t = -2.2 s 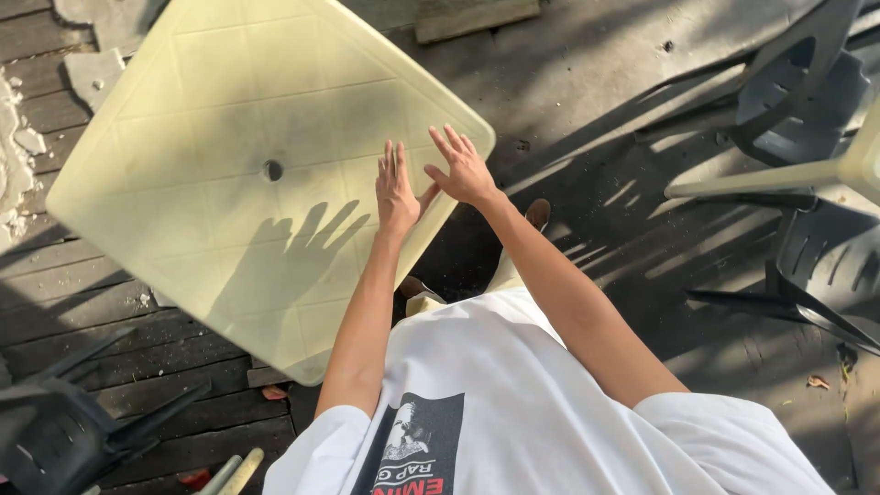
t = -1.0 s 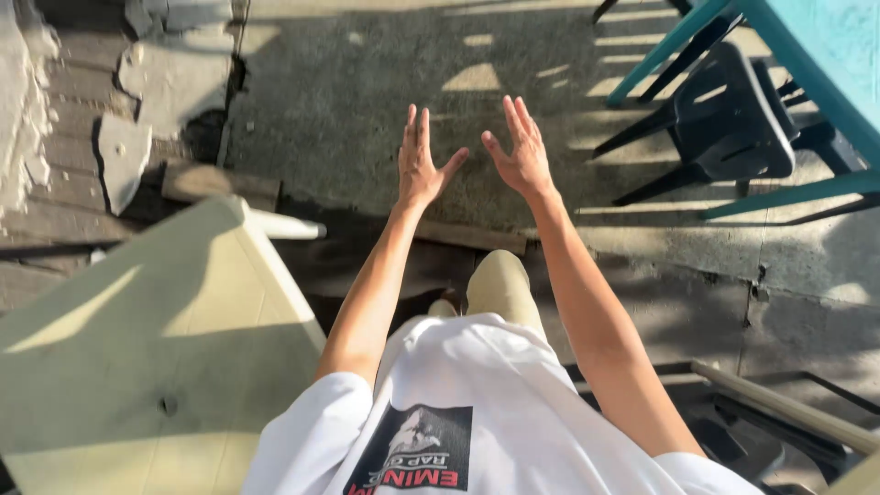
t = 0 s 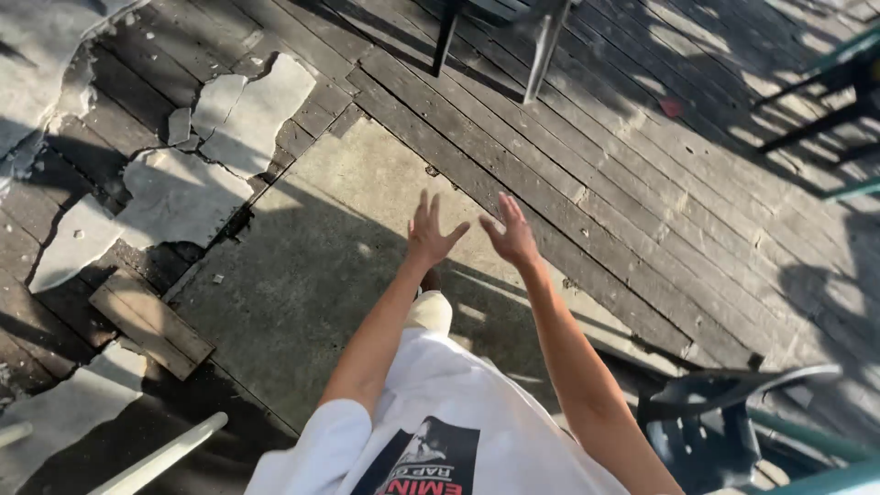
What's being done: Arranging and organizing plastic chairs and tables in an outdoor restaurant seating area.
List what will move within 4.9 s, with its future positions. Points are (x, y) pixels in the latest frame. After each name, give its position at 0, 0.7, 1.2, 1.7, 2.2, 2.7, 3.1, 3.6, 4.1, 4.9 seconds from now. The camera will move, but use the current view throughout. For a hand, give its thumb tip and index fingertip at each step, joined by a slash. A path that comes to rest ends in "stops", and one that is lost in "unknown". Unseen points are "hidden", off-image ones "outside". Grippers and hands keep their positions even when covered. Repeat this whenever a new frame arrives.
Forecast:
black plastic chair: (506, 21) (506, 21) (506, 21) (516, 27) (465, 20) (480, 21) (432, 127) (358, 356) outside outside
left hand: (464, 219)/(428, 185) (607, 19)/(579, 2) outside outside outside (568, 12)/(560, 24) (536, 110)/(525, 127) (462, 298)/(463, 334) (373, 468)/outside outside
right hand: (479, 219)/(501, 192) outside outside outside outside outside (516, 88)/(504, 84) (414, 298)/(402, 269) (347, 441)/(334, 417) outside

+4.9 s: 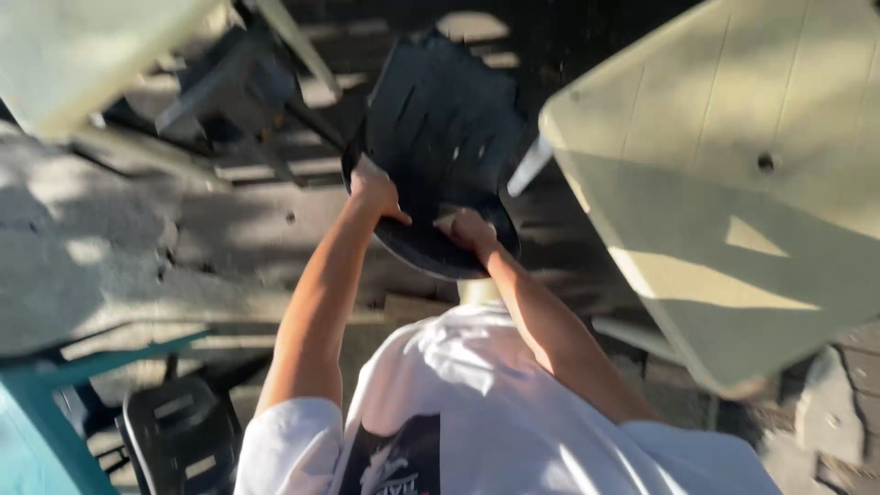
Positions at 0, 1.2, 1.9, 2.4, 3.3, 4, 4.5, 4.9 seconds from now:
black plastic chair: (437, 151) outside outside outside outside hidden hidden hidden
left hand: (415, 211)/(389, 180) outside outside outside outside outside outside outside
right hand: (438, 224)/(455, 222) (529, 21)/(520, 52) outside outside outside outside outside outside

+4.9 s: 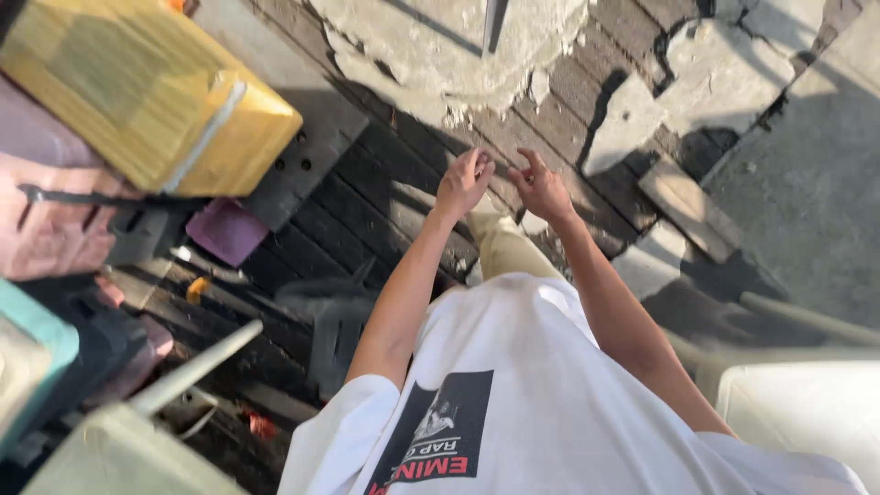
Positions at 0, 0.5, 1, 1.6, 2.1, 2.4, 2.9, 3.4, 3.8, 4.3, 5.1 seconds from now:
gray plastic chair: (492, 21) (492, 21) outside outside (526, 136) (523, 287) (578, 421) (645, 493) (630, 486) outside hidden
left hand: (494, 167)/(487, 152) outside outside outside (494, 105)/(499, 81) (496, 255)/(508, 227) (529, 392)/(534, 373) (579, 445)/(606, 453) (570, 423)/(571, 423) (634, 470)/(651, 461) (651, 175)/(645, 169)
right hand: (512, 174)/(520, 152) outside outside outside (474, 110)/(453, 147) (479, 255)/(444, 268) (528, 408)/(504, 418) outside outside outside (679, 166)/(671, 168)

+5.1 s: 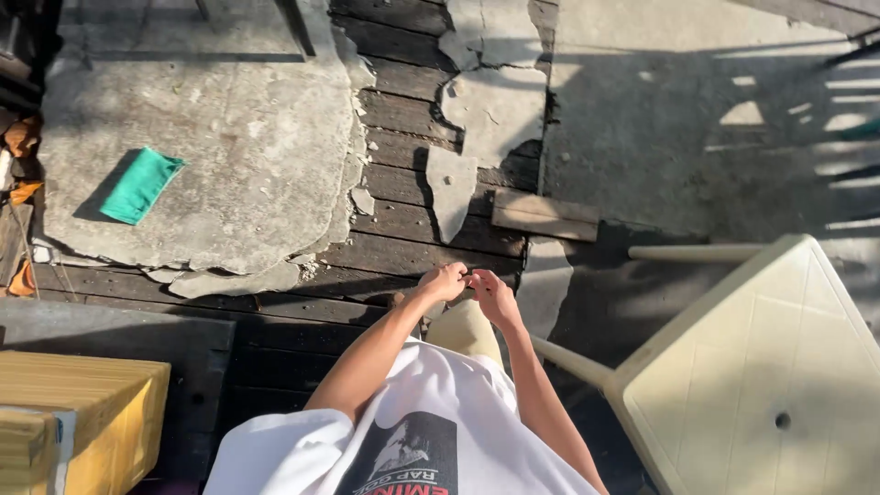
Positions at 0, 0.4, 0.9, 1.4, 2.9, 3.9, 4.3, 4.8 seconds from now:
dark gray plastic chair: (286, 22) (286, 22) (286, 22) outside (520, 88) (632, 260) (657, 252) (657, 252)
left hand: (467, 277)/(463, 269) (418, 157)/(412, 157) outside outside (465, 51)/(463, 28) (678, 195)/(691, 197) (708, 135)/(712, 136) outside
right hand: (474, 274)/(474, 271) (444, 134)/(442, 140) outside outside (447, 27)/(423, 54) (628, 204)/(647, 228) (684, 144)/(718, 164) outside

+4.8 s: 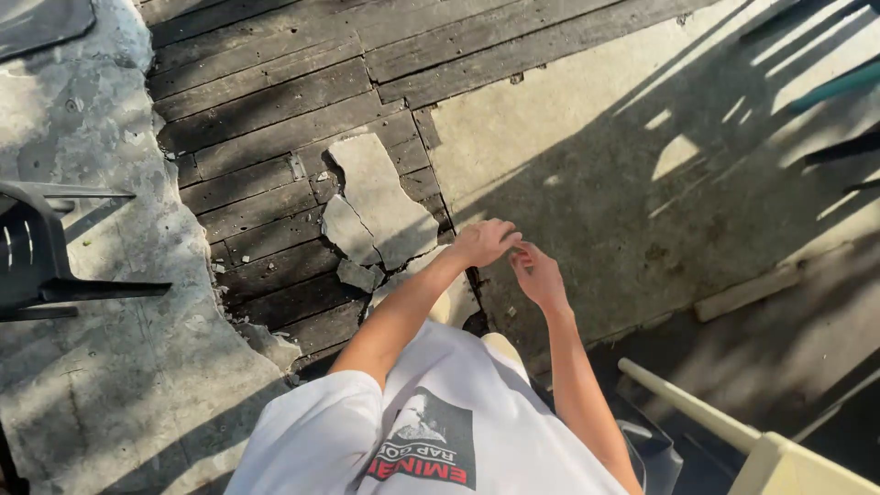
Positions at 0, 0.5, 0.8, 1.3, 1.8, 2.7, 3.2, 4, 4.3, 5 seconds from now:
black plastic chair: hidden outside outside outside outside outside outside outside outside (282, 75)
left hand: (519, 237)/(512, 226) (424, 32)/(421, 51) outside outside outside outside outside outside outside outside
right hand: (513, 254)/(518, 240) (443, 69)/(443, 65) outside outside outside outside outside outside outside outside

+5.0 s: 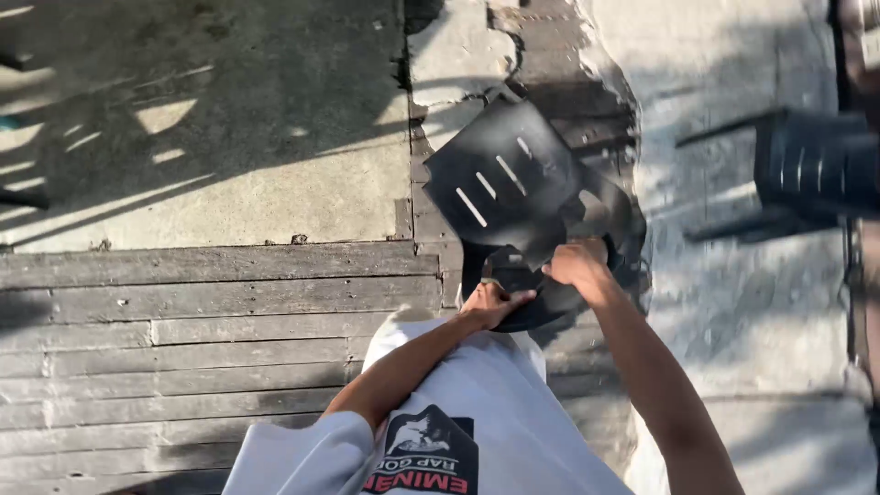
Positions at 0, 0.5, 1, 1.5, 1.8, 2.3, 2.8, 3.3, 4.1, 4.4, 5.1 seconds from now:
black plastic chair: (523, 206) (390, 67) outside outside outside outside outside outside outside outside hidden
left hand: (532, 296)/(507, 312) (458, 118)/(455, 157) outside/(278, 22) outside outside outside outside outside outside outside (177, 125)/(197, 136)
right hand: (546, 273)/(565, 262) (450, 92)/(468, 81) outside outside outside outside outside outside outside outside (145, 131)/(146, 144)

